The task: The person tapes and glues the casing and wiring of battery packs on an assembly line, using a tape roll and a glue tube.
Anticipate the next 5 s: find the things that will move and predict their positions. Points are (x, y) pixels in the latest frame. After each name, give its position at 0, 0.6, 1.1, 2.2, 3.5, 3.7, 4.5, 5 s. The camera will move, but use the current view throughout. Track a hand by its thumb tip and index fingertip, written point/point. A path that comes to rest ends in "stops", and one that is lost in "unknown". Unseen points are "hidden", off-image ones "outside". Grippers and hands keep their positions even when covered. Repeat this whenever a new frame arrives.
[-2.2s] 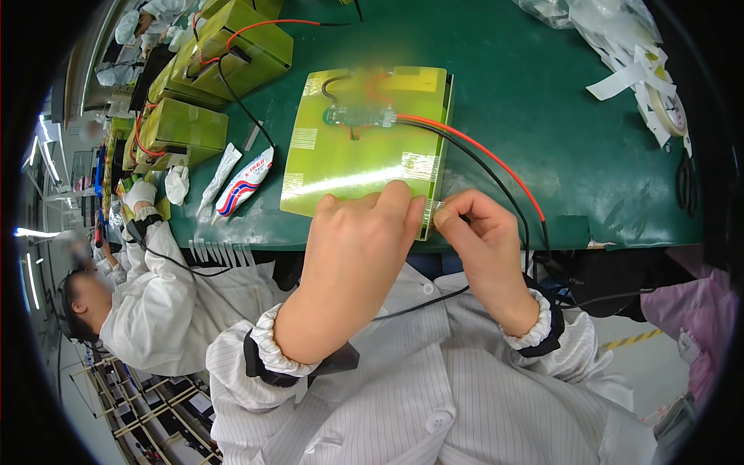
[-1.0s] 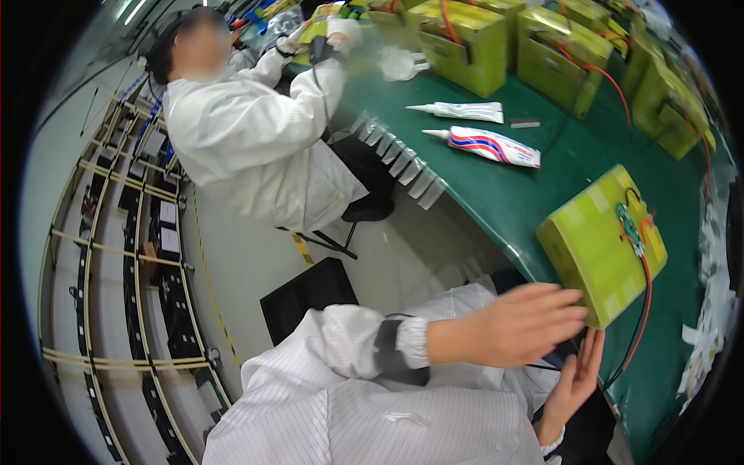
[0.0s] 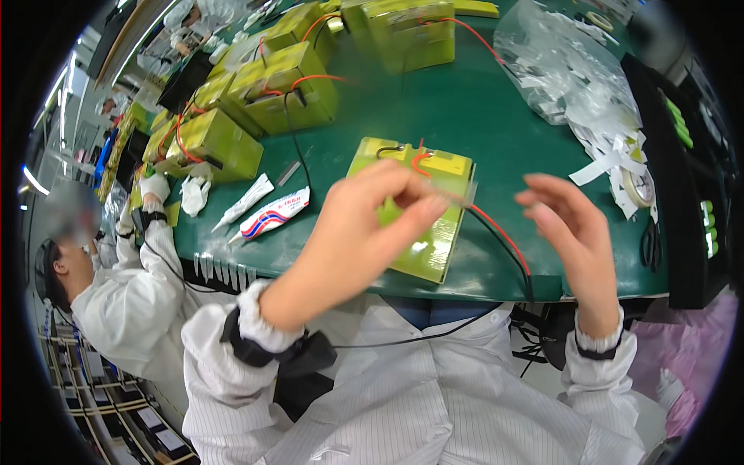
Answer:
yellow-green battery pack with red and black wires: (428, 215) (428, 215) (428, 215) (428, 215) (428, 215) (407, 217) (404, 211) (418, 223)
strip of clear filament tape: (448, 195) (467, 176) (462, 181) (475, 188) (463, 186) (464, 187) (461, 184) hidden
left hand: (433, 212)/(421, 209) (456, 162)/(434, 175) (453, 169)/(434, 177) (462, 180)/(443, 184) (453, 165)/(453, 154) (456, 185)/(459, 177) (462, 189)/(469, 187) (467, 186)/(485, 164)
right hand: (537, 209)/(526, 191) (471, 176)/(472, 187) (464, 181)/(464, 192) (486, 189)/(484, 198) (474, 192)/(473, 202) (474, 194)/(473, 204) (467, 201)/(469, 207) (474, 195)/(475, 192)

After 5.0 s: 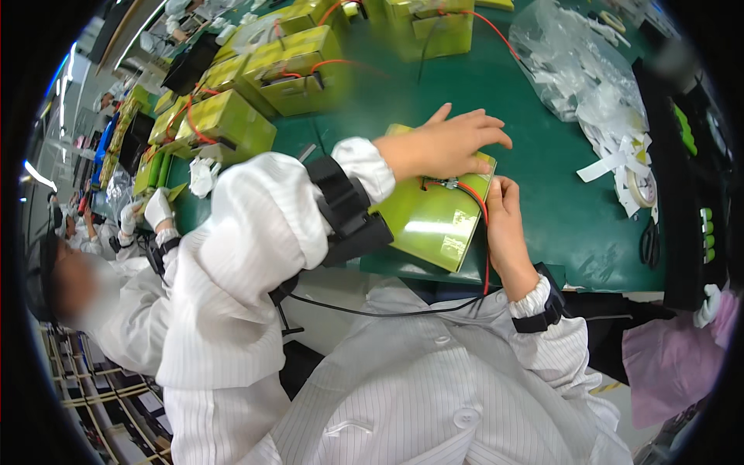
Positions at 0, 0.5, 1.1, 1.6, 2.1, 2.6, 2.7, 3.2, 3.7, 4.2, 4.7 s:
yellow-green battery pack with red and black wires: (436, 207) (415, 185) (433, 203) (454, 226) (455, 225) (434, 153) (423, 142) (419, 138) (448, 177) (443, 164) (435, 176)
left hand: (484, 174)/(501, 154) (510, 248)/(490, 174) (484, 295)/(462, 245) (446, 302)/(454, 303) (457, 299)/(469, 306) (417, 205)/(374, 133) (408, 179)/(366, 116) (395, 172)/(367, 123) (394, 138)/(388, 121) (381, 133)/(376, 132) (422, 238)/(371, 167)
right hand: (488, 183)/(489, 180) (532, 178)/(505, 162) (551, 165)/(503, 172) (502, 281)/(546, 205) (514, 269)/(550, 217) (490, 202)/(507, 89) (480, 178)/(490, 73) (462, 149)/(448, 76) (477, 130)/(469, 128) (463, 107)/(461, 121) (472, 169)/(490, 144)

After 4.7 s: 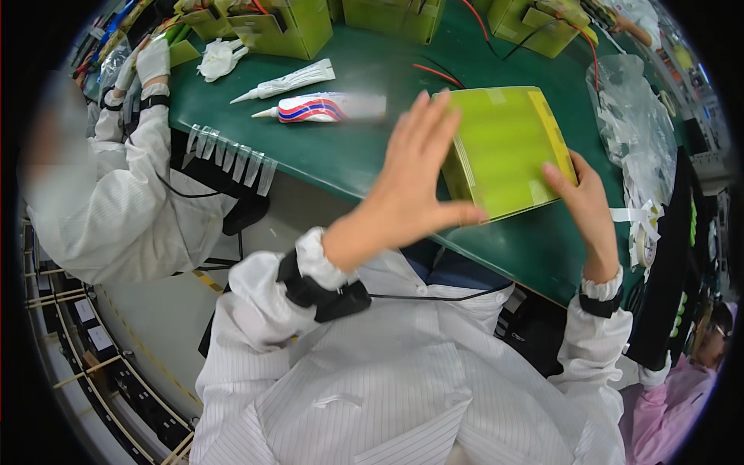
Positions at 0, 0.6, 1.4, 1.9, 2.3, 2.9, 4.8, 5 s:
strip of clear filament tape: (266, 177) (266, 177) (266, 177) (266, 177) (283, 175) (473, 249) (563, 192) (551, 187)
left hand: (482, 211)/(458, 112) (482, 225)/(500, 161) (476, 266)/(490, 197) (494, 250)/(485, 165) (278, 192)/(298, 198) (443, 270)/(440, 252) (559, 179)/(548, 159) (539, 166)/(533, 125)
right hand: (547, 164)/(556, 149) (552, 169)/(551, 161) (580, 159)/(589, 138) (567, 181)/(562, 150) (548, 204)/(536, 167) (567, 249)/(570, 220) (552, 196)/(541, 205) (547, 196)/(540, 208)

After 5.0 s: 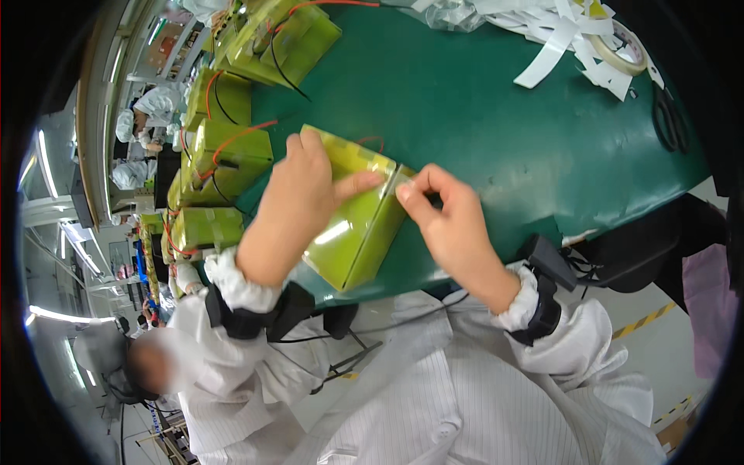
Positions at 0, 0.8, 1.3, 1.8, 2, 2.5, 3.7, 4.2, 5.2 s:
yellow-green battery pack with red and black wires: (349, 209) (343, 191) (338, 194) (338, 202) (343, 209) stops
strip of clear filament tape: (395, 180) (395, 193) hidden hidden hidden hidden (361, 224) stops
strip of clear filament tape: hidden hidden hidden hidden hidden (272, 324) (358, 333) (359, 308) (359, 278)
left hand: (372, 176)/(334, 155) (407, 231)/(373, 153) (416, 267)/(409, 182) (433, 242)/(408, 176) (464, 276)/(430, 218) (282, 322)/(302, 313) (395, 327)/(375, 320) (375, 275)/(361, 283) (365, 255)/(346, 264)
right hand: (403, 190)/(414, 202) (410, 209)/(422, 212) (410, 199)/(421, 208) (469, 197)/(485, 166) (490, 197)/(494, 159) (482, 193)/(480, 154) (430, 300)/(437, 295) (417, 272)/(427, 274) (393, 254)/(401, 259)

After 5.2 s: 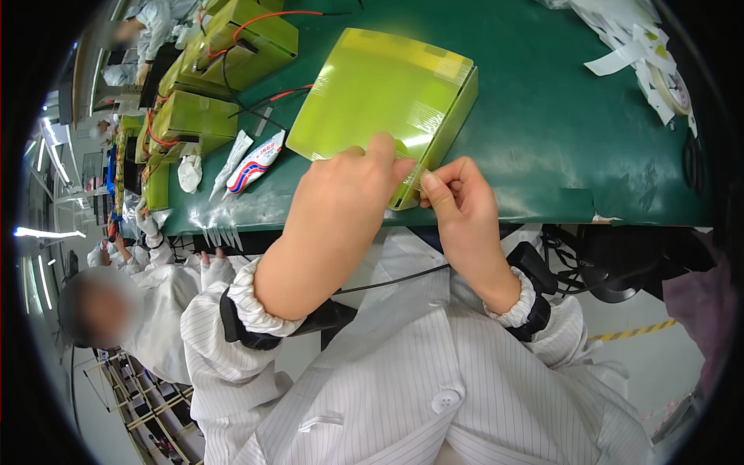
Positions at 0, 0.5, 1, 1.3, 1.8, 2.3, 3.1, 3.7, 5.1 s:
yellow-green battery pack with red and black wires: (386, 110) (386, 115) (361, 113) (361, 113) (371, 119) (327, 127) (379, 113) (403, 136) (403, 136)
strip of clear filament tape: (237, 239) (237, 239) (237, 239) (237, 239) (237, 239) (237, 239) (237, 239) (237, 239) (456, 108)
left hand: (399, 166)/(375, 171) (396, 152)/(329, 145) (424, 169)/(406, 140) (427, 176)/(369, 119) (339, 97)/(345, 72) (334, 138)/(319, 71) (370, 199)/(351, 152) (239, 254)/(271, 242) (427, 66)/(400, 62)
right hand: (424, 177)/(430, 185) (426, 165)/(431, 176) (506, 146)/(528, 126) (525, 108)/(540, 87) (467, 88)/(443, 80) (520, 50)/(517, 78) (455, 132)/(435, 76) (588, 83)/(570, 12) (472, 114)/(467, 119)

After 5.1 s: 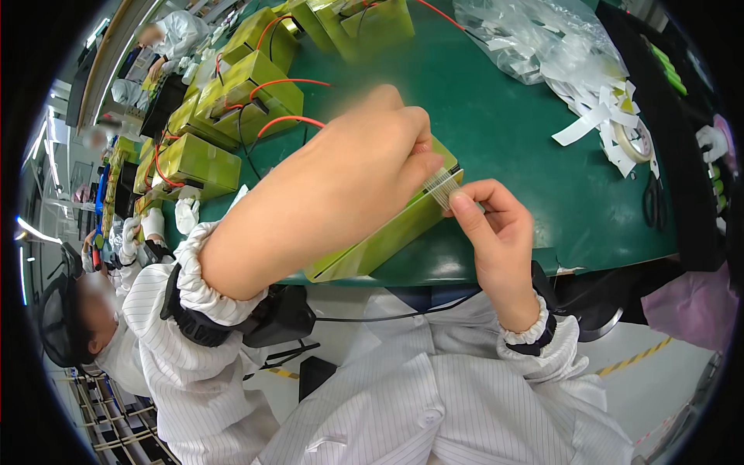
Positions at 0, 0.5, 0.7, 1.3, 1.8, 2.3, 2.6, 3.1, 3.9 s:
yellow-green battery pack with red and black wires: (389, 221) (389, 221) (389, 221) (383, 193) (392, 189) stops
strip of clear filament tape: (443, 188) (439, 190) (436, 186) (431, 151) (430, 156) (427, 162) stops
strip of clear filament tape: (225, 285) (225, 285) (225, 285) (225, 285) (225, 285) (214, 272) (310, 296) (358, 261) (345, 250)
left hand: (426, 160)/(404, 154) (424, 166)/(407, 153) (425, 167)/(410, 149) (421, 143)/(373, 84) (236, 294)/(246, 289) (222, 282)/(222, 287) (295, 291)/(275, 285) (352, 259)/(325, 245) (353, 253)/(316, 240)
right hand: (457, 197)/(452, 201) (446, 200)/(450, 209) (444, 195)/(448, 206) (452, 181)/(483, 119) (530, 144)/(526, 115) (536, 185)/(535, 157) (484, 237)/(481, 207) (413, 268)/(409, 240) (468, 221)/(470, 196)

